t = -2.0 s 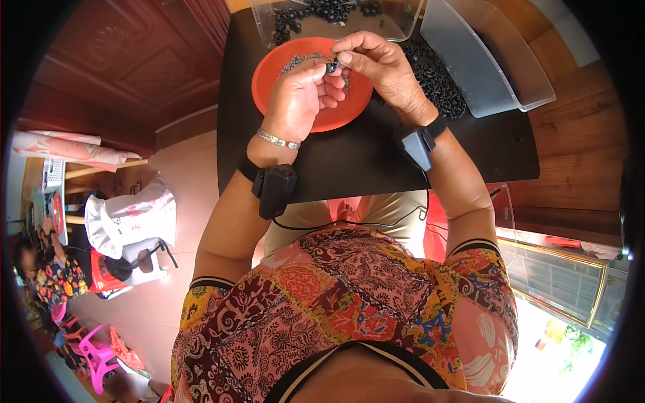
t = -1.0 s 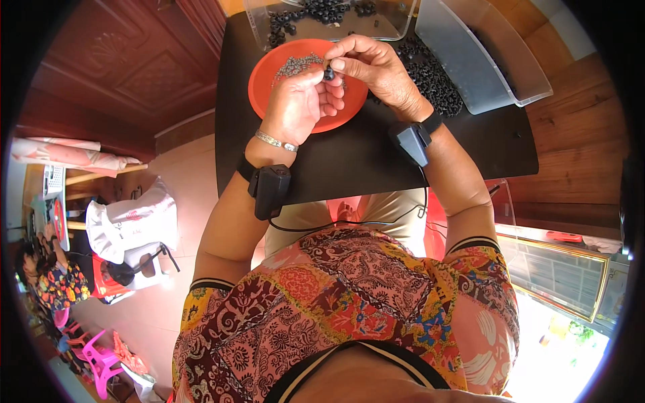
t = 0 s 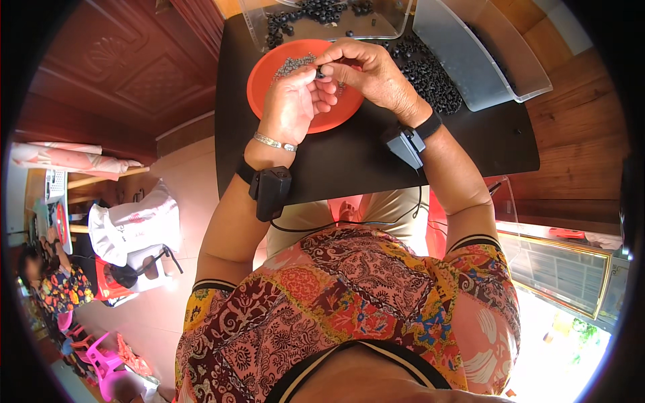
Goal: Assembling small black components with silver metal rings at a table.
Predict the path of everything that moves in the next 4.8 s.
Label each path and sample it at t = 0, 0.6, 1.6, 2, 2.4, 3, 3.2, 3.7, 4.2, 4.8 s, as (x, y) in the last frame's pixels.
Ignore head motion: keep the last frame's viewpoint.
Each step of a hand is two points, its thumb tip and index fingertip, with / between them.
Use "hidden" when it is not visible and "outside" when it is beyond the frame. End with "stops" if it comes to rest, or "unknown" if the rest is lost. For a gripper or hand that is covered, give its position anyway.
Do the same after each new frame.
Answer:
left hand: (308, 69)/(325, 75) (305, 65)/(321, 66) (305, 64)/(321, 64) (297, 63)/(312, 62) (299, 62)/(312, 60) (297, 63)/(316, 70) (298, 66)/(315, 73) (301, 66)/(319, 74) (314, 65)/(329, 72) (312, 65)/(325, 70)
right hand: (327, 71)/(318, 64) (322, 78)/(316, 61) (322, 77)/(318, 59) (315, 78)/(313, 63) (315, 76)/(310, 66) (491, 4)/outside (405, 25)/(407, 18) (385, 63)/(389, 56) (337, 74)/(334, 58) (328, 79)/(326, 64)

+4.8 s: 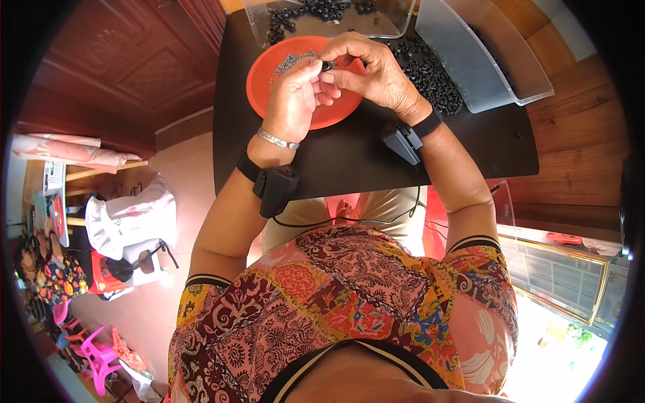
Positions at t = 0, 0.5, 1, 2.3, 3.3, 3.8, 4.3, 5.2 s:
black plastic housing: (326, 66) (325, 66) (313, 65) (316, 67) (293, 56) (300, 57) (326, 65) (325, 67)
small silver metal spring: hidden hidden hidden hidden hidden hidden (334, 50) (326, 64)
left hand: (313, 62)/(326, 67) (313, 63)/(328, 66) (302, 62)/(317, 71) (305, 63)/(320, 73) (283, 55)/(301, 61) (289, 56)/(307, 62) (314, 62)/(329, 67) (315, 64)/(329, 69)
right hand: (329, 76)/(327, 61) (332, 73)/(330, 60) (377, 57)/(378, 49) (378, 64)/(372, 55) (344, 81)/(342, 76) (345, 80)/(345, 76) (338, 52)/(334, 51) (330, 65)/(322, 60)

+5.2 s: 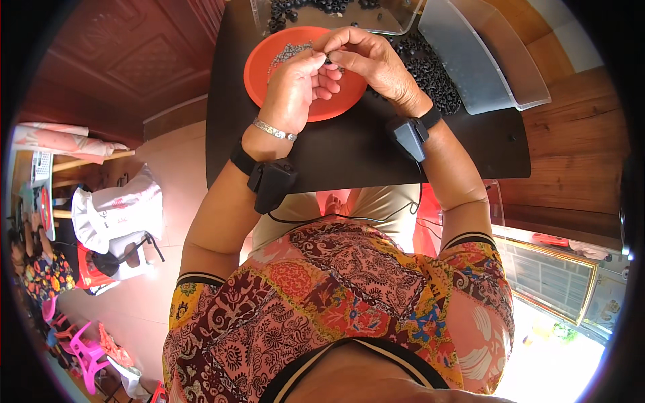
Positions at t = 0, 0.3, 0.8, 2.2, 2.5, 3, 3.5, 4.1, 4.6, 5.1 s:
black plastic housing: (328, 59) (320, 56) (314, 57) (319, 52) (321, 53) (326, 55) (329, 60) (326, 54) stops
small black plastic insert: hidden hidden hidden hidden (346, 39) (339, 44) (329, 52) (330, 53) (329, 54) (326, 57)
left hand: (317, 56)/(331, 61) (309, 54)/(324, 56) (303, 50)/(316, 54) (305, 48)/(322, 56) (308, 49)/(325, 58) (312, 50)/(328, 62) (317, 54)/(330, 65) (313, 52)/(327, 56) stops
right hand: (333, 57)/(325, 52) (321, 64)/(319, 49) (321, 66)/(319, 49) (378, 35)/(375, 32) (354, 39)/(343, 35) (346, 44)/(336, 39) (336, 56)/(328, 50) (331, 67)/(330, 46) (330, 65)/(332, 44) (329, 65)/(325, 49)

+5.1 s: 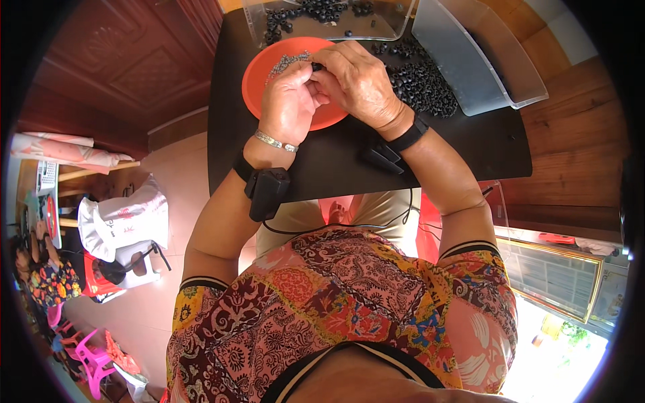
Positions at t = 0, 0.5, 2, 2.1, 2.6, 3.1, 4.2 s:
right hand: (324, 74)/(319, 58) (312, 80)/(311, 66) (319, 73)/(319, 52) (319, 73)/(319, 54) (323, 66)/(325, 48) (501, 14)/(510, 9) (354, 39)/(349, 32)

